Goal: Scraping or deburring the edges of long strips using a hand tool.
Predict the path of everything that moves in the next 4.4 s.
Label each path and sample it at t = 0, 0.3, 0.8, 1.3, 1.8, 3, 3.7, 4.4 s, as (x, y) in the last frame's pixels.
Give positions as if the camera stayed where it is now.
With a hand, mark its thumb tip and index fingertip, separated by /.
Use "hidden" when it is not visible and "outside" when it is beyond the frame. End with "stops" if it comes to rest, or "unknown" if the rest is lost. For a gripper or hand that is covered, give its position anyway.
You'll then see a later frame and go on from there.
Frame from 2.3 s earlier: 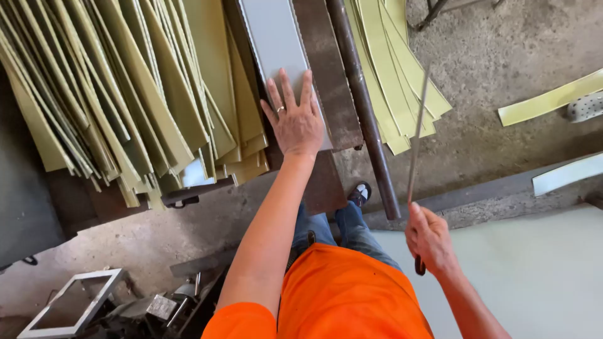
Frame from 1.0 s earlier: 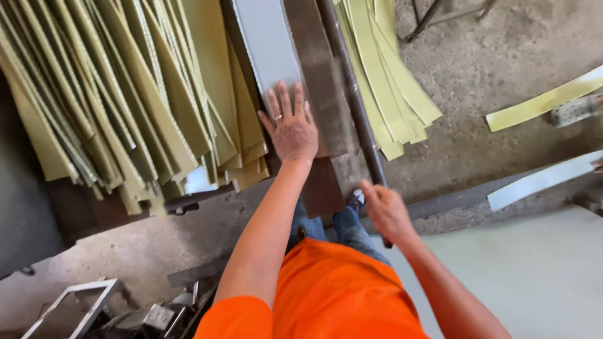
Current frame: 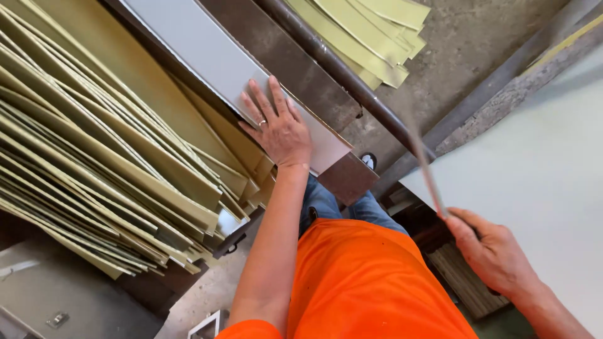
flat metal hand tool with black handle: (429, 179) (397, 173) (364, 172) (412, 139) (413, 144) (341, 103) (415, 164) (382, 187)
long curved grey metal strip: (226, 66) (225, 67) (219, 70) (230, 81) (234, 84) (220, 75) (274, 118) (271, 113)
left hand: (288, 105)/(270, 79) (284, 104)/(266, 80) (285, 106)/(258, 87) (274, 103)/(254, 81) (276, 105)/(256, 84) (290, 117)/(269, 97) (304, 121)/(282, 100) (300, 121)/(285, 97)
right hand: (454, 224)/(448, 217) (429, 219)/(426, 214) (385, 192)/(388, 191) (430, 188)/(426, 190) (407, 156)/(406, 174) (338, 153)/(368, 147) (425, 209)/(446, 209) (412, 204)/(426, 221)

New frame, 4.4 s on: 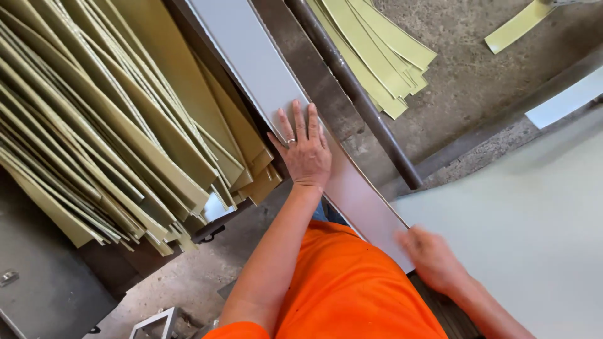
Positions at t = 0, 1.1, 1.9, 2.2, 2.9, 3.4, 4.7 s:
flat metal hand tool with black handle: (384, 207) (437, 137) (394, 130) (364, 129) (444, 170) (432, 150) (420, 168)
long curved grey metal strip: (292, 118) (285, 115) (280, 118) (289, 122) (331, 172) (327, 167) (355, 188)
left hand: (319, 131)/(310, 105) (285, 93)/(272, 69) (286, 94)/(272, 71) (287, 97)/(272, 73) (301, 108)/(287, 82) (301, 109)/(288, 83) (284, 81)/(267, 52)
right hand: (411, 228)/(421, 247) (446, 182)/(442, 201) (396, 134)/(400, 167) (360, 173)/(390, 180) (442, 214)/(456, 230) (424, 188)/(428, 215) (404, 211)/(426, 221)

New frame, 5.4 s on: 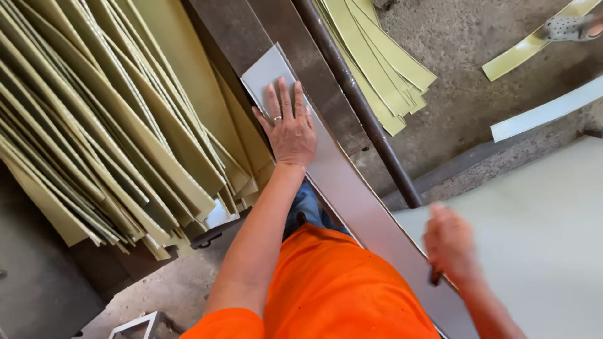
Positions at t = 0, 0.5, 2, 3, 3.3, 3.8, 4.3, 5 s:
flat metal hand tool with black handle: (436, 200) (369, 189) (348, 148) (337, 138) (359, 184) (429, 185) (349, 10) (351, 187)
long curved grey metal strip: (363, 212) (352, 204) (346, 188) (346, 188) (348, 184) (366, 201) (288, 76) (252, 77)
left hand: (306, 110)/(296, 80) (308, 108)/(291, 81) (291, 78)/(275, 49) (293, 77)/(279, 51) (292, 77)/(276, 51) (299, 77)/(281, 51) (339, 143)/(342, 135) (303, 143)/(298, 149)
right hand: (429, 212)/(430, 233) (392, 218)/(400, 238) (371, 165)/(378, 185) (356, 157)/(368, 179) (381, 202)/(389, 221) (411, 226)/(428, 233) (348, 81)/(366, 92) (376, 237)/(386, 230)

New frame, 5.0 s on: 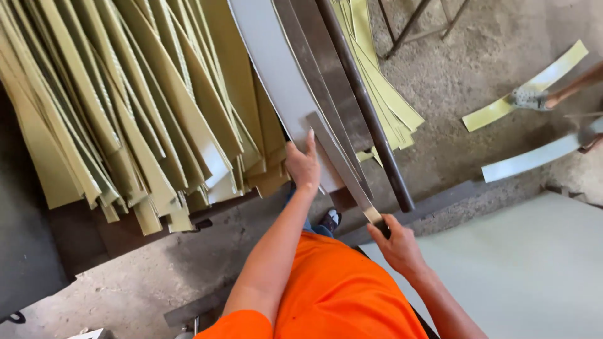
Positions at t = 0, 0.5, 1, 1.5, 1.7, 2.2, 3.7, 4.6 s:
flat metal hand tool with black handle: (351, 182) (360, 186) (367, 171) (369, 180) (374, 174) (373, 204) (375, 141) (354, 165)
long curved grey metal strip: (278, 71) (292, 84) (294, 89) (293, 84) (291, 82) (294, 86) (295, 83) (283, 91)
left hand: (312, 135)/(302, 146) (309, 126)/(295, 139) (308, 126)/(296, 140) (307, 126)/(297, 139) (306, 126)/(296, 139) (309, 125)/(299, 141) (317, 140)/(310, 151) (308, 150)/(300, 155)
right hand: (371, 230)/(380, 225) (378, 228)/(394, 237) (383, 229)/(397, 240) (385, 226)/(397, 235) (384, 233)/(402, 245) (391, 246)/(404, 254) (377, 190)/(386, 198) (373, 212)/(389, 223)

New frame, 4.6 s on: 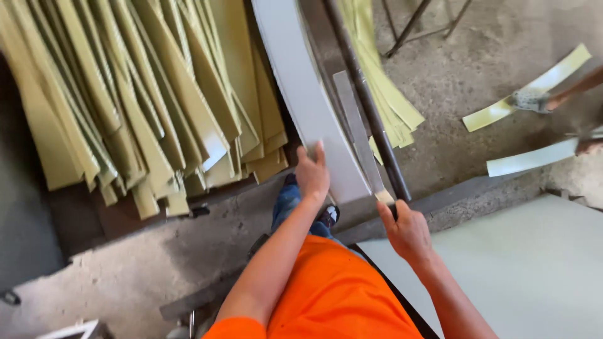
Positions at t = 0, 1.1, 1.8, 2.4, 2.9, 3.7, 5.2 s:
flat metal hand tool with black handle: (366, 155) (355, 122) (364, 135) (401, 209) (348, 150) (369, 155) (371, 106)
long curved grey metal strip: (300, 80) (304, 64) (307, 67) (315, 112) (311, 109) (316, 113) (328, 145)
left hand: (321, 139)/(311, 145) (327, 121)/(304, 53) (327, 125)/(306, 55) (321, 136)/(302, 63) (322, 142)/(304, 66) (324, 142)/(305, 67) (320, 129)/(299, 53)
right hand: (382, 202)/(397, 214) (364, 163)/(378, 173) (369, 170)/(384, 185) (393, 251)/(408, 266) (362, 188)/(376, 201) (374, 193)/(387, 206) (364, 163)/(375, 179)

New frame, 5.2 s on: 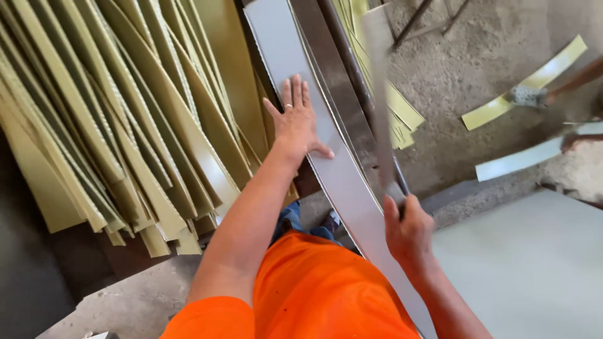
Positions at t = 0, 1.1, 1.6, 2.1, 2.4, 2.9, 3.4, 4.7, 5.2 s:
flat metal hand tool with black handle: (383, 137) (377, 143) (344, 118) (365, 104) (354, 120) (335, 77) (337, 65) (402, 151) (349, 118)
long curved grey metal strip: (339, 179) (342, 176) (346, 171) (349, 166) (350, 171) (351, 168) (350, 169) (346, 213) (289, 144)
left hand: (329, 161)/(300, 82) (318, 132)/(293, 49) (315, 116)/(285, 32) (314, 115)/(284, 33) (314, 116)/(284, 37) (313, 113)/(285, 31) (312, 114)/(283, 35) (266, 184)/(248, 169) (283, 219)/(267, 225)
right hand: (380, 200)/(392, 213) (382, 193)/(394, 211) (362, 155)/(378, 166) (370, 150)/(383, 162) (366, 155)/(382, 168) (349, 103)/(364, 115) (343, 105)/(361, 119) (409, 202)/(427, 201) (374, 177)/(392, 180)

